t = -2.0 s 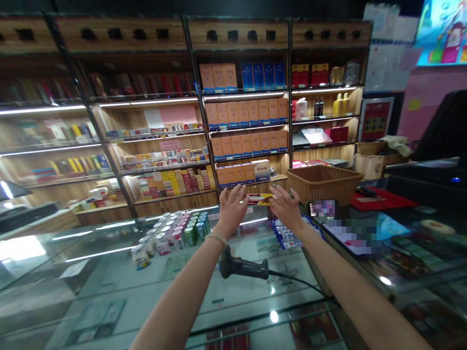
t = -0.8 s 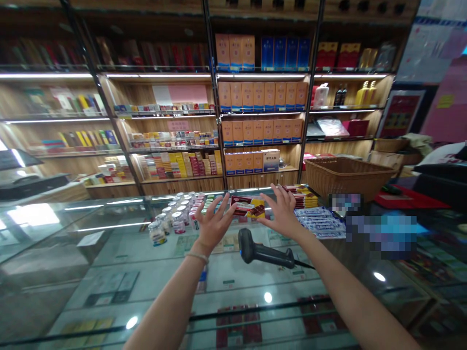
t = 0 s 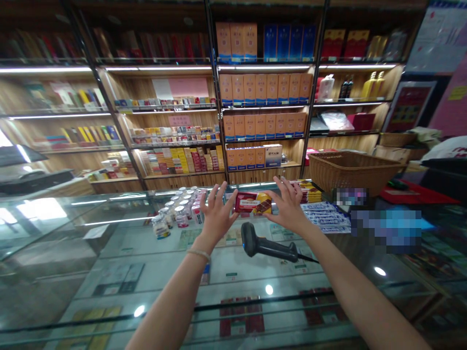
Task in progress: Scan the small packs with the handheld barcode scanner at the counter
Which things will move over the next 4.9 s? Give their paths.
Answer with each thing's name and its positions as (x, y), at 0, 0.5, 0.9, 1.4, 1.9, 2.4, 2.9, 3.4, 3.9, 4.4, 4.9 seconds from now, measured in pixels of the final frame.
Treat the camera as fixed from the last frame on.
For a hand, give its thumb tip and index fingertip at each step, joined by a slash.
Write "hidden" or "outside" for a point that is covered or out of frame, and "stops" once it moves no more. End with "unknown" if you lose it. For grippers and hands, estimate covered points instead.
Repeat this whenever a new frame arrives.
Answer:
red and yellow snack pack: (253, 203) (251, 204) (249, 204) (250, 201) (252, 203) (246, 205) (248, 211) (256, 209) (253, 204) (250, 204) (241, 203)
left hand: (239, 210)/(237, 192) (241, 214)/(241, 191) (243, 215)/(245, 195) (244, 213)/(244, 194) (257, 212)/(250, 193) (250, 209)/(242, 193) (251, 216)/(247, 196) (257, 221)/(252, 199) (248, 215)/(237, 188) (246, 214)/(242, 196) (233, 214)/(232, 197)
right hand: (264, 212)/(265, 194) (261, 213)/(262, 195) (258, 215)/(258, 195) (261, 202)/(265, 205) (258, 204)/(262, 209) (256, 208)/(247, 207) (265, 210)/(262, 189) (262, 213)/(260, 194) (262, 213)/(263, 194) (260, 212)/(258, 192) (251, 263)/(253, 218)

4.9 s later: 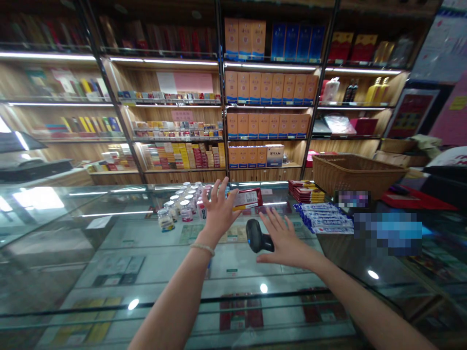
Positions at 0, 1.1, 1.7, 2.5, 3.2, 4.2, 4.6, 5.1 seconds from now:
red and yellow snack pack: (247, 199) (244, 200) (245, 199) (244, 199) (249, 199) (259, 198) (250, 201) (249, 198)
black handheld barcode scanner: (269, 242) (274, 233) (273, 230) (267, 243) (273, 248) stops
left hand: (239, 210)/(238, 193) (237, 210)/(236, 193) (237, 210)/(235, 193) (237, 211)/(236, 193) (241, 211)/(238, 193) (239, 200)/(238, 191) (252, 204)/(247, 205) (236, 194)/(235, 197)
right hand: (255, 259)/(259, 215) (270, 244)/(270, 230) (271, 238)/(271, 230) (260, 260)/(263, 237) (261, 208)/(260, 189) (255, 207)/(260, 187) (249, 211)/(251, 195) (256, 206)/(262, 188)

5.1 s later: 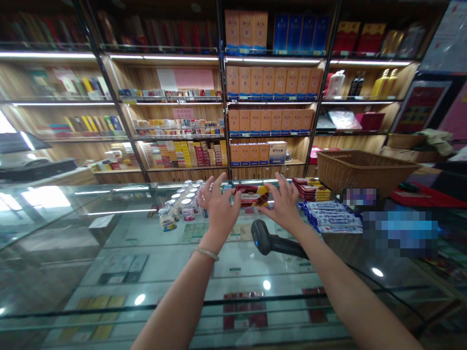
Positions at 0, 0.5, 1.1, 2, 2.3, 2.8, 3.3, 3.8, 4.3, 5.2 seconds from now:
red and yellow snack pack: (252, 196) (256, 193) (250, 192) (175, 232) (168, 245) (171, 248) (172, 248) (171, 250) (170, 248) (166, 239)
left hand: (238, 192)/(237, 196) (248, 204)/(238, 181) (240, 201)/(232, 182) (160, 247)/(153, 221) (154, 258)/(149, 235) (159, 260)/(157, 242) (160, 259)/(159, 241) (152, 258)/(154, 249) (153, 257)/(153, 249) (158, 256)/(149, 227)
right hand: (259, 204)/(265, 186) (265, 201)/(270, 185) (261, 200)/(266, 183) (182, 246)/(195, 220) (175, 257)/(189, 231) (175, 259)/(189, 239) (176, 256)/(188, 238) (183, 256)/(187, 245) (182, 255)/(186, 245) (175, 261)/(178, 228)

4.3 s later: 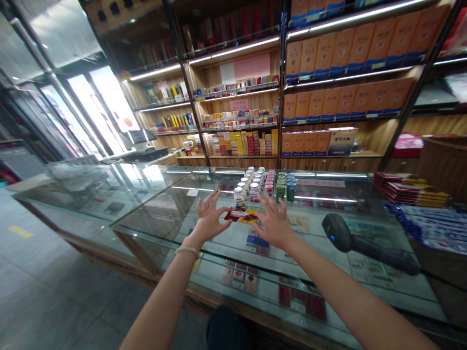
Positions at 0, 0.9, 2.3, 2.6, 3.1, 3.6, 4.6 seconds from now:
left hand: (231, 219)/(230, 213) (234, 220)/(227, 196) (298, 192)/(294, 172) (322, 192)/(316, 172) (362, 186)/(357, 166) (395, 179)/(385, 160) (406, 180)/(393, 164)
right hand: (253, 223)/(255, 216) (248, 226)/(250, 201) (329, 200)/(328, 177) (362, 199)/(362, 176) (407, 193)/(409, 170) (437, 178)/(442, 157) (432, 184)/(440, 172)

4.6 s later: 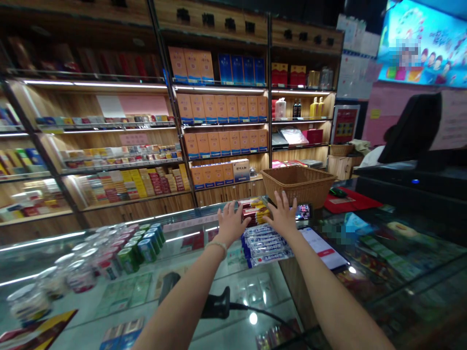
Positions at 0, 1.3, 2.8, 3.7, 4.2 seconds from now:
red and yellow snack pack: (253, 204) (252, 209) (202, 204) (172, 233) (176, 238)
left hand: (248, 218)/(242, 205) (247, 221)/(243, 220) (187, 222)/(182, 211) (154, 249)/(151, 236) (157, 254)/(156, 240)
right hand: (265, 216)/(268, 205) (264, 218)/(268, 215) (222, 212)/(226, 205) (193, 238)/(197, 233) (191, 238)/(198, 240)

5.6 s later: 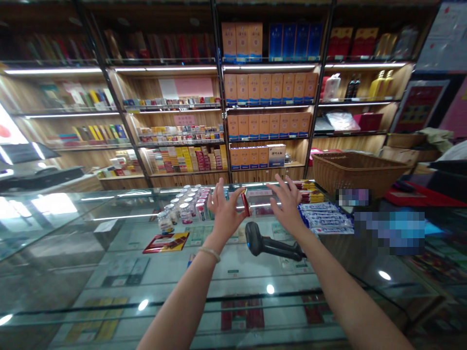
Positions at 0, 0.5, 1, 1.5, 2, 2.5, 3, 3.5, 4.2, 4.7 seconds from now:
red and yellow snack pack: (244, 203) (257, 214) (256, 201) (256, 203) (247, 200) stops
black handheld barcode scanner: (270, 245) (270, 245) (270, 245) (270, 245) (270, 245) (267, 240) (271, 236) (275, 232) (267, 244) (272, 245)
left hand: (249, 208)/(243, 191) (259, 216)/(256, 198) (254, 213)/(236, 183) (249, 214)/(244, 190) (242, 209)/(236, 192) stops
right hand: (273, 200)/(265, 187) (264, 211)/(260, 194) (268, 211)/(267, 194) (268, 210)/(265, 192) (257, 251)/(257, 216) (270, 247)/(267, 236) (271, 245)/(271, 233) (275, 240)/(273, 229) (266, 252)/(268, 239) (260, 219)/(263, 198)

